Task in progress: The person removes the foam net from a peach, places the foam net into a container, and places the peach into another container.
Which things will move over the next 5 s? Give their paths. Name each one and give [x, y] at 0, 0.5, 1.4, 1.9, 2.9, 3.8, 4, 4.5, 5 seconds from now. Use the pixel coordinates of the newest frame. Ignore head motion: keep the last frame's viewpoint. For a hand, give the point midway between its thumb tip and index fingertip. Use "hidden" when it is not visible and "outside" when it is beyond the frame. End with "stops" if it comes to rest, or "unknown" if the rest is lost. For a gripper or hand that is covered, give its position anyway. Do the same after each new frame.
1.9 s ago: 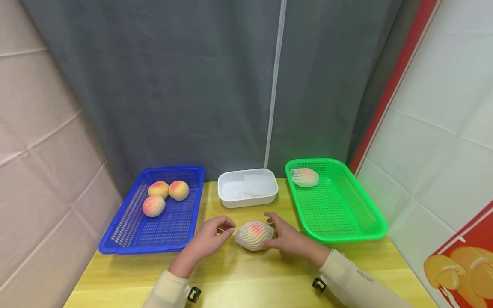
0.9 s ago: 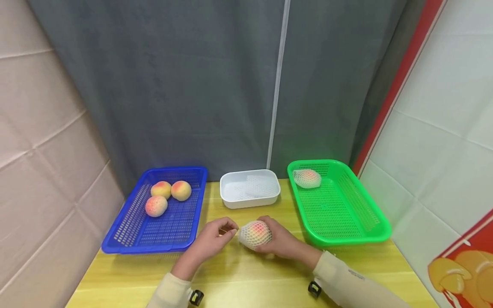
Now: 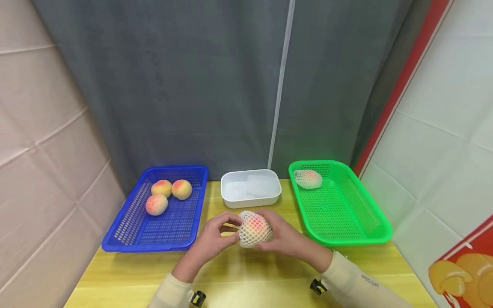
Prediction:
yellow peach with red blush: [255, 229] [254, 228] [250, 229] [246, 226] [244, 227] [233, 222] [232, 222] [230, 223] [228, 223]
white foam net: [254, 229] [253, 228] [252, 229] [253, 225] [254, 227] [259, 208] [258, 194] [240, 168] [236, 168]
left hand: [241, 231] [241, 231] [245, 232] [242, 229] [241, 229] [232, 223] [231, 223] stops
right hand: [253, 233] [252, 231] [249, 232] [254, 229] [260, 233] [265, 206] [264, 192] [248, 168] [244, 168]

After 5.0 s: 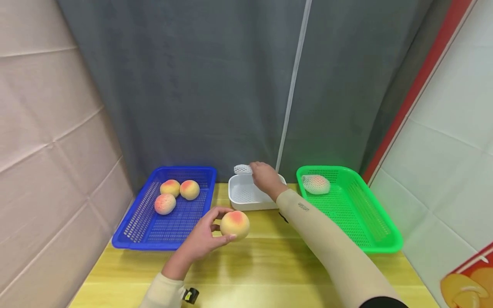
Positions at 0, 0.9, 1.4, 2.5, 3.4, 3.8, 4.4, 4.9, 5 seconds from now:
yellow peach with red blush: [235, 225] [237, 225] [236, 224] [237, 226] [241, 226] [236, 224] [204, 200] [189, 187] [189, 187]
white foam net: [243, 170] [245, 192] [243, 193] [244, 192] hidden hidden hidden hidden hidden
left hand: [234, 226] [235, 226] [235, 226] [235, 227] [239, 227] [232, 225] [199, 201] [183, 187] [182, 187]
right hand: [252, 171] [246, 193] [246, 197] [254, 190] [272, 228] [270, 232] [271, 237] stops

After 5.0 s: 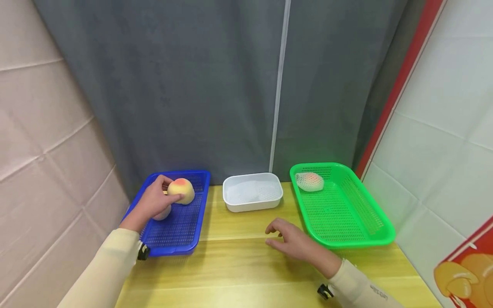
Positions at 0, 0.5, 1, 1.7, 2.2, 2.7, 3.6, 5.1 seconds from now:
yellow peach with red blush: [181, 191] [179, 193] [181, 197] [182, 205] [181, 208] stops
left hand: [176, 191] [175, 194] [178, 198] [179, 206] [177, 209] [173, 212] [207, 193] [263, 232]
right hand: [266, 240] [264, 241] [264, 243] [263, 244] [264, 244] [263, 246] [263, 246] [279, 225]

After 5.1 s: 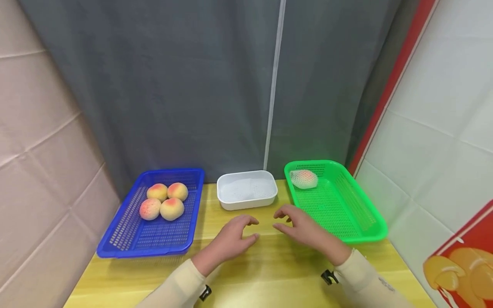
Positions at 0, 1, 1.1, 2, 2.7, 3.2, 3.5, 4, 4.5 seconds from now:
left hand: [259, 230] [315, 231] [320, 233] [329, 239] stops
right hand: [275, 223] [307, 201] [309, 198] [307, 181] [303, 176] [302, 182] [302, 179] [304, 179] [310, 179]

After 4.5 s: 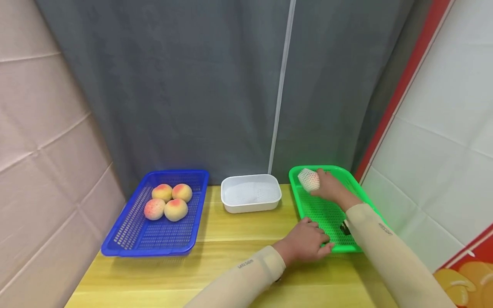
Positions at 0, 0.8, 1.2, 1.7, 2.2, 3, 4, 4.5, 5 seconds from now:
speckled pink-yellow peach: [311, 181] [301, 196] [280, 208] [263, 215] [253, 234] [250, 243] [256, 246] stops
white foam net: [309, 180] [298, 195] [276, 208] [260, 215] [250, 234] [247, 243] [253, 246] stops
left hand: [332, 247] [290, 223] [245, 212] [229, 213] [229, 216] [231, 220] [233, 223] stops
right hand: [314, 184] [302, 198] [280, 212] [263, 219] [255, 238] [252, 246] [256, 247] [264, 244] [259, 248]

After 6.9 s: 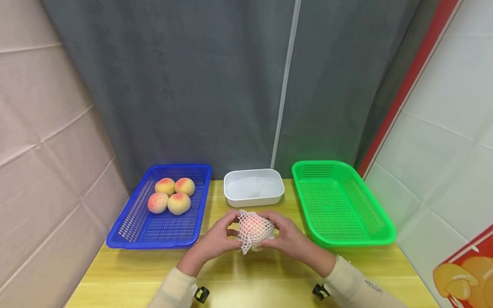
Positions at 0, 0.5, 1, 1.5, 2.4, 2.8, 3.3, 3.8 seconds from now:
speckled pink-yellow peach: [253, 229] [250, 229] [244, 230] [240, 230] [237, 232] [238, 234] stops
white foam net: [254, 230] [253, 231] [252, 231] [256, 238] [263, 227] [263, 184] [256, 163] [247, 169]
right hand: [255, 234] [254, 235] [256, 238] [257, 239] [270, 227] [272, 186] [264, 165] [256, 169]

